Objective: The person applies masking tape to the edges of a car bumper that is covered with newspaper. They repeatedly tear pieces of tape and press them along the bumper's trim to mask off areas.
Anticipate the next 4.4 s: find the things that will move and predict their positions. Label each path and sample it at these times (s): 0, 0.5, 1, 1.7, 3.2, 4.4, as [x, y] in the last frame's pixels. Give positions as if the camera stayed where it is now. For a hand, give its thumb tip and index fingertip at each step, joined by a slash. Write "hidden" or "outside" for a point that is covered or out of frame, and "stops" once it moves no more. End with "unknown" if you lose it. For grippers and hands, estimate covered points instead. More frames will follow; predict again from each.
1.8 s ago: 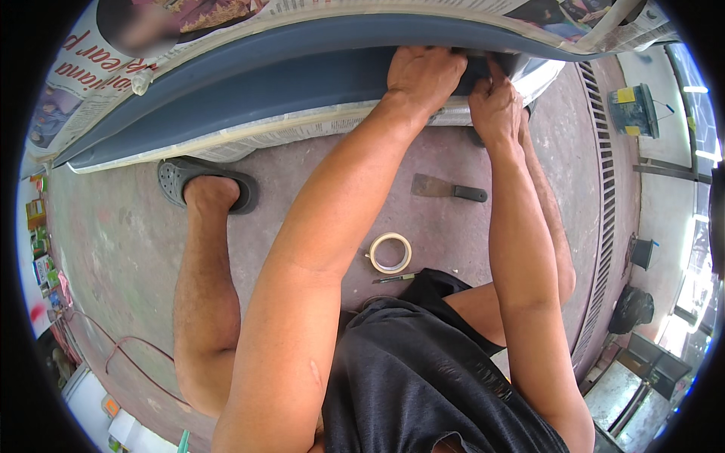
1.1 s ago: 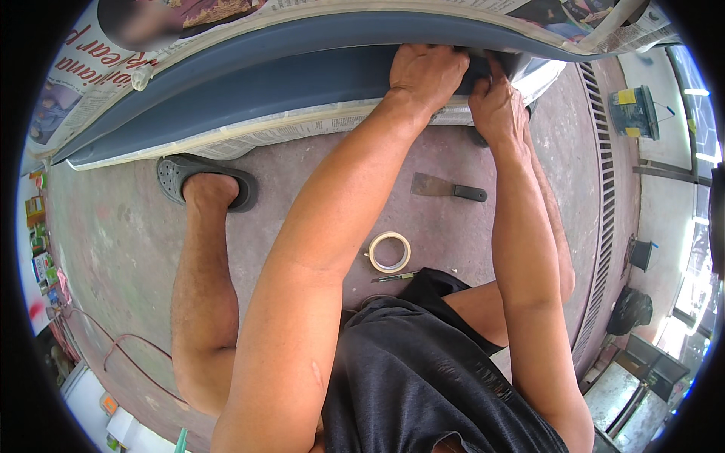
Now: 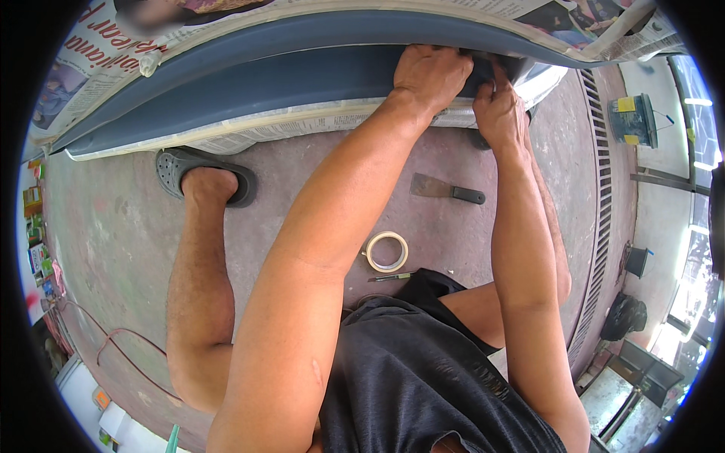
right hand: [488, 85]/[494, 56] [491, 95]/[495, 79] [495, 75]/[491, 63] [477, 76]/[466, 64] [494, 70]/[488, 58] [480, 71]/[488, 51]

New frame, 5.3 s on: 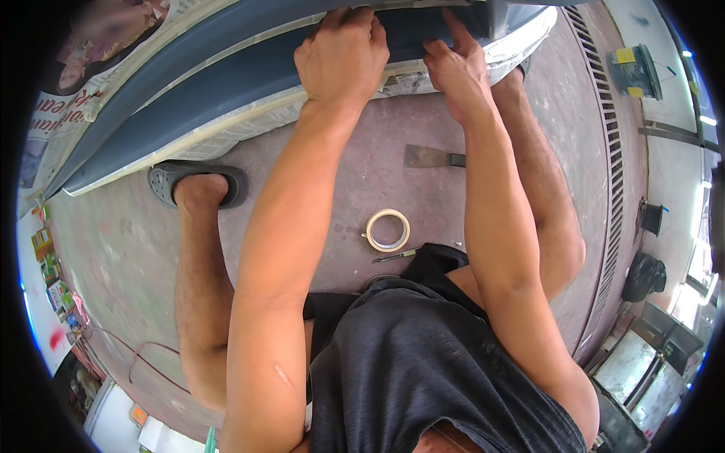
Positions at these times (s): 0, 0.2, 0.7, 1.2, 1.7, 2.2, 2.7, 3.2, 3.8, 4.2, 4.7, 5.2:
left hand: [374, 17]/[368, 11] [373, 24]/[368, 19] [242, 89]/[236, 85] [177, 180]/[161, 189] [182, 176]/[163, 188] [185, 177]/[164, 188] stops
right hand: [429, 47]/[444, 17] [427, 39]/[441, 13] [445, 46]/[456, 16] [472, 19]/[474, 14] [454, 9]/[468, 21] [455, 23]/[463, 9] [417, 14]/[431, 4] [456, 54]/[456, 32] [444, 34]/[469, 10] [448, 40]/[477, 10] [451, 45]/[472, 9] [458, 63]/[474, 18]

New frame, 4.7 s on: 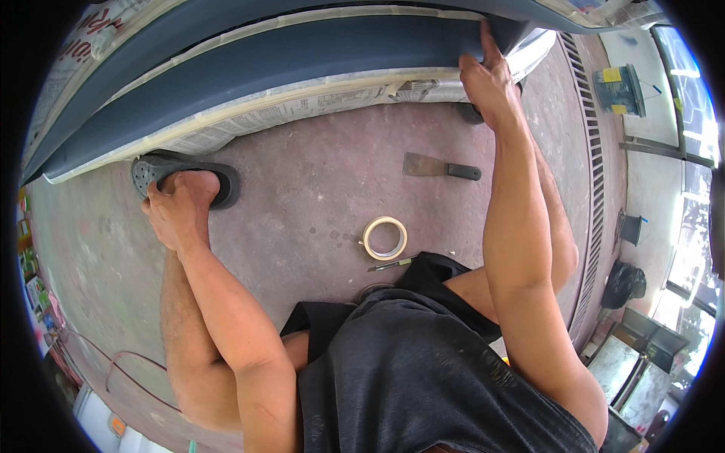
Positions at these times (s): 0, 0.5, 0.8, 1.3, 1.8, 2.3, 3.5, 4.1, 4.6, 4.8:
putty knife with black handle: [442, 168] [442, 168] [442, 168] [442, 168] [442, 168] [442, 168] [442, 168] [439, 168] [439, 184] [434, 170]
left hand: [176, 177]/[152, 182] [177, 178]/[154, 184] [176, 179]/[152, 184] [176, 180]/[153, 183] [178, 178]/[155, 183] [178, 179]/[156, 182] [177, 180]/[154, 183] [180, 183]/[154, 182] [205, 153]/[180, 153] [171, 171]/[148, 180]
right hand: [464, 61]/[484, 29] [470, 79]/[485, 37] [468, 64]/[485, 33] [468, 66]/[481, 32] [466, 41]/[479, 15] [469, 63]/[485, 32] [487, 29]/[492, 32] [454, 175]/[450, 149] [442, 198]/[442, 178] [424, 154]/[423, 156]

